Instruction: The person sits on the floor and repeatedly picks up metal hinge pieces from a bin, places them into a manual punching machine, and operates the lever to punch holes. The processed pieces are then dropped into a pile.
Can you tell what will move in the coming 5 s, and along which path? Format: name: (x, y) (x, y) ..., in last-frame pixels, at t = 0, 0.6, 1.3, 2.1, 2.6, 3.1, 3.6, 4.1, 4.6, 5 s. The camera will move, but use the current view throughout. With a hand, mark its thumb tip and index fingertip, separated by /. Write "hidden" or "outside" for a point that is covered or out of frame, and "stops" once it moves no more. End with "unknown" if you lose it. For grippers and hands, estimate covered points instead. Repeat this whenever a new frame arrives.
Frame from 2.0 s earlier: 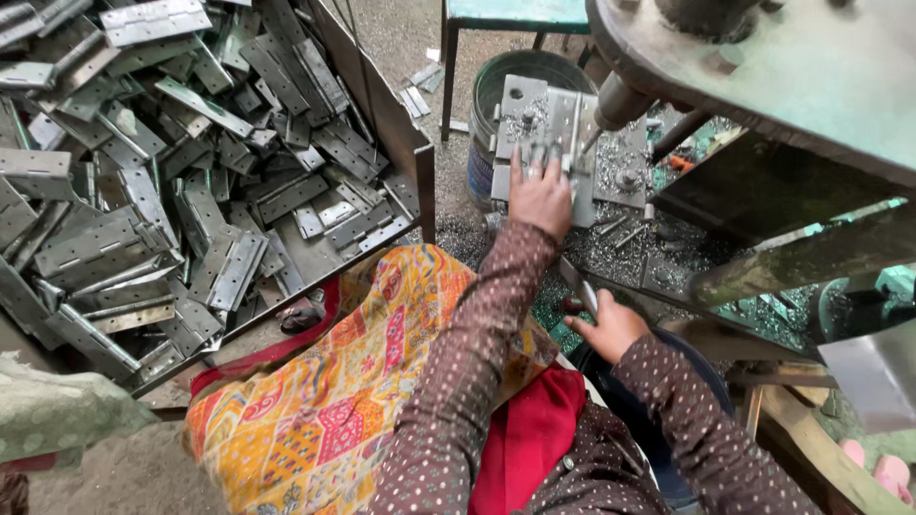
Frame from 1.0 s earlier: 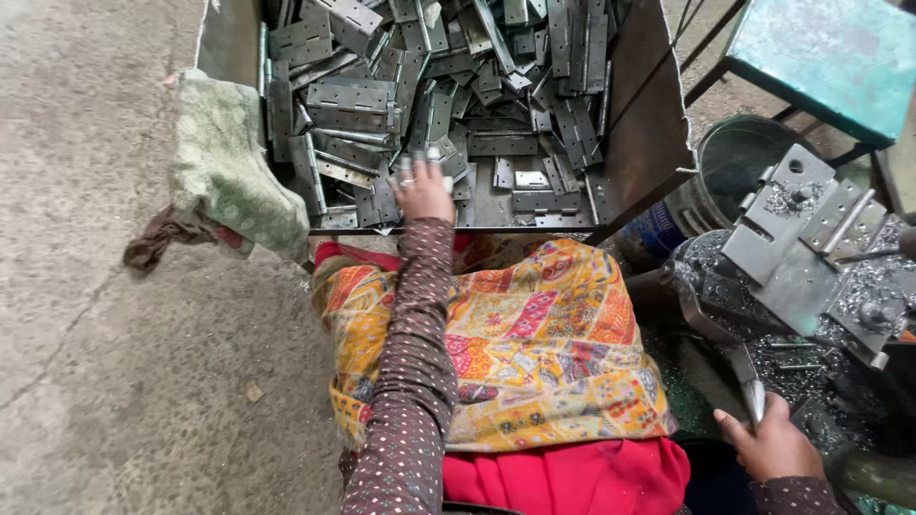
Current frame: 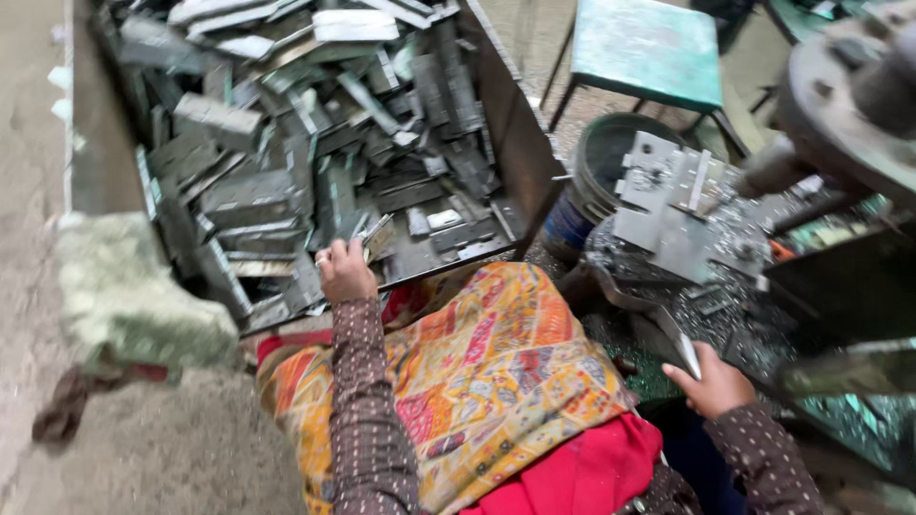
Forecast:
metal press lever: (673, 333) (673, 331) (670, 338) (662, 338) (665, 337) (657, 344) (655, 349) (663, 349) (656, 351) (675, 326)
steel hinge: (371, 240) (690, 225) (704, 231) (698, 234) (700, 210) (702, 208) (707, 198) (715, 183) (712, 179) (705, 194)
left hand: (356, 257)/(358, 243) (661, 276)/(673, 249) (680, 260)/(677, 249) (682, 249)/(676, 240) (679, 239)/(673, 234) (679, 244)/(672, 240) (681, 238)/(679, 233) (686, 220)/(678, 226) (689, 215)/(680, 219) (682, 241)/(674, 243)
right hand: (667, 367)/(692, 346) (664, 367)/(694, 346) (655, 374)/(690, 357) (657, 377)/(689, 369) (653, 373)/(684, 366) (643, 385)/(669, 373) (643, 384)/(669, 386) (653, 381)/(681, 381) (647, 382)/(676, 376) (672, 358)/(699, 347)

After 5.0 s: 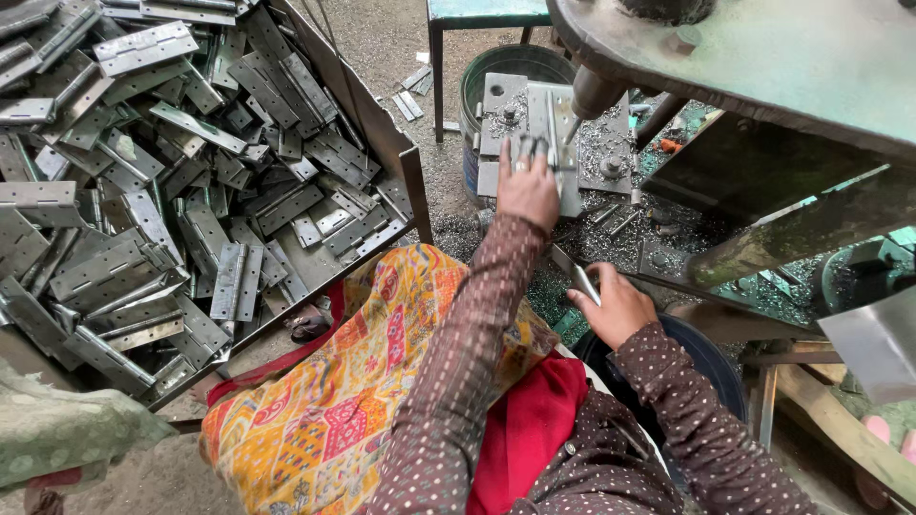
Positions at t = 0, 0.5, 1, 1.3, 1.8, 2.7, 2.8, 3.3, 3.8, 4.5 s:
metal press lever: (570, 267) (575, 274) (571, 270) (576, 274) (565, 290) (571, 277) (567, 294) (570, 276) (571, 276) (565, 289)
steel hinge: (551, 132) (576, 211) (536, 168) (561, 191) (559, 169) (558, 155) (558, 156) (562, 135) (561, 133) (554, 116)
left hand: (548, 184)/(545, 187) (565, 220)/(564, 210) (527, 190)/(521, 175) (563, 216)/(547, 199) (550, 201)/(546, 186) (550, 193)/(546, 186) (549, 193)/(546, 185) (557, 178)/(554, 175) (551, 177)/(552, 177) (550, 159)/(546, 165)
right hand: (573, 299)/(596, 280) (597, 284)/(617, 255) (594, 286)/(607, 264) (592, 288)/(604, 268) (560, 333)/(584, 313) (574, 319)/(601, 304) (566, 330)/(592, 315) (570, 318)/(600, 304) (568, 319)/(598, 307) (561, 328)/(585, 321)

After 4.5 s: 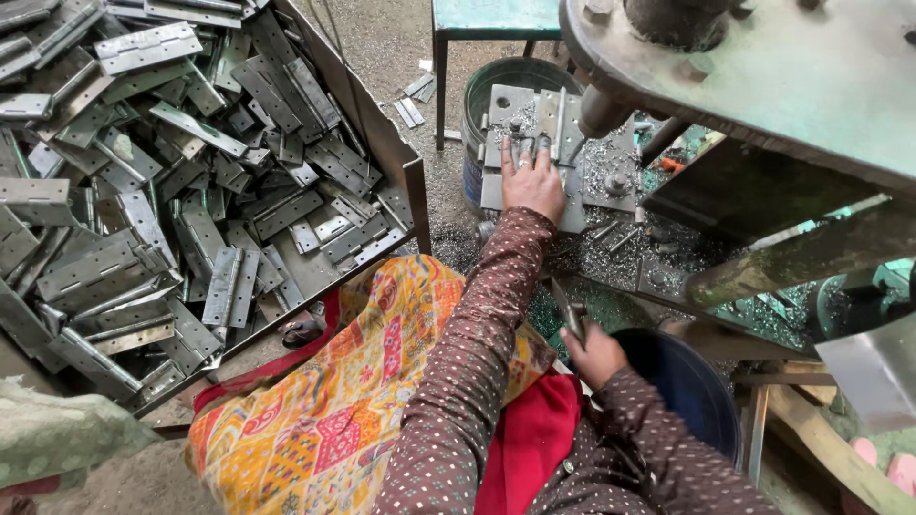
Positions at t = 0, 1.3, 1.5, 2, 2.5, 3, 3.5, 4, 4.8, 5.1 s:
metal press lever: (563, 300) (568, 285) (557, 285) (557, 275) (565, 283) (558, 302) (559, 295) (563, 296) (560, 295) (574, 291)
steel hinge: (558, 127) (555, 132) (555, 132) (555, 132) (555, 132) (557, 114) (553, 86) hidden hidden hidden
steel hinge: (230, 288) (198, 303) (203, 299) (360, 228) (548, 198) (551, 184) (548, 156) (558, 140) (554, 127) (557, 197)
left hand: (555, 171)/(550, 176) (212, 310)/(189, 300) (217, 307)/(211, 297) (373, 230)/(362, 221) (541, 240)/(534, 222) (544, 209)/(539, 202) (553, 184)/(542, 174) (554, 182)/(549, 180) (546, 164)/(543, 168) (555, 236)/(550, 217)
right hand: (557, 340)/(581, 333) (580, 329)/(601, 326) (570, 329)/(590, 324) (559, 317)/(584, 310) (557, 324)/(588, 313) (553, 337)/(576, 326) (557, 333)/(581, 315) (558, 330)/(585, 320) (555, 333)/(579, 324) (575, 303)/(595, 279)

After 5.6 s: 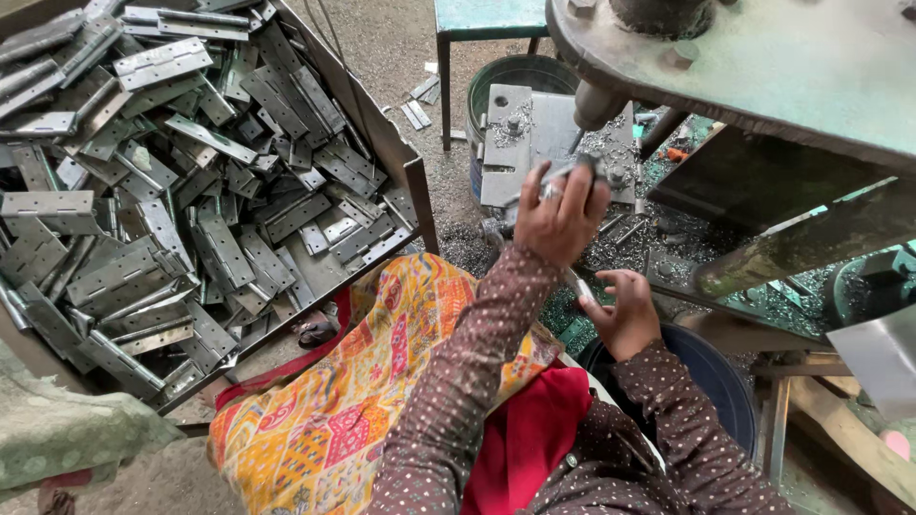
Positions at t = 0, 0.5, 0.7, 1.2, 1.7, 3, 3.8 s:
steel hinge: (568, 180) (547, 179) (560, 182) (559, 184) (558, 163) (558, 128) (549, 128)
left hand: (593, 186)/(586, 187) (557, 211)/(535, 201) (563, 221)/(551, 206) (551, 207)/(546, 204) (550, 202)/(546, 199) (555, 173)/(546, 177) (321, 262)/(309, 251)
right hand: (584, 299)/(603, 278) (585, 304)/(599, 283) (586, 309)/(600, 287) (568, 332)/(597, 318) (565, 337)/(588, 320) (573, 316)/(604, 303) (580, 318)/(611, 306)

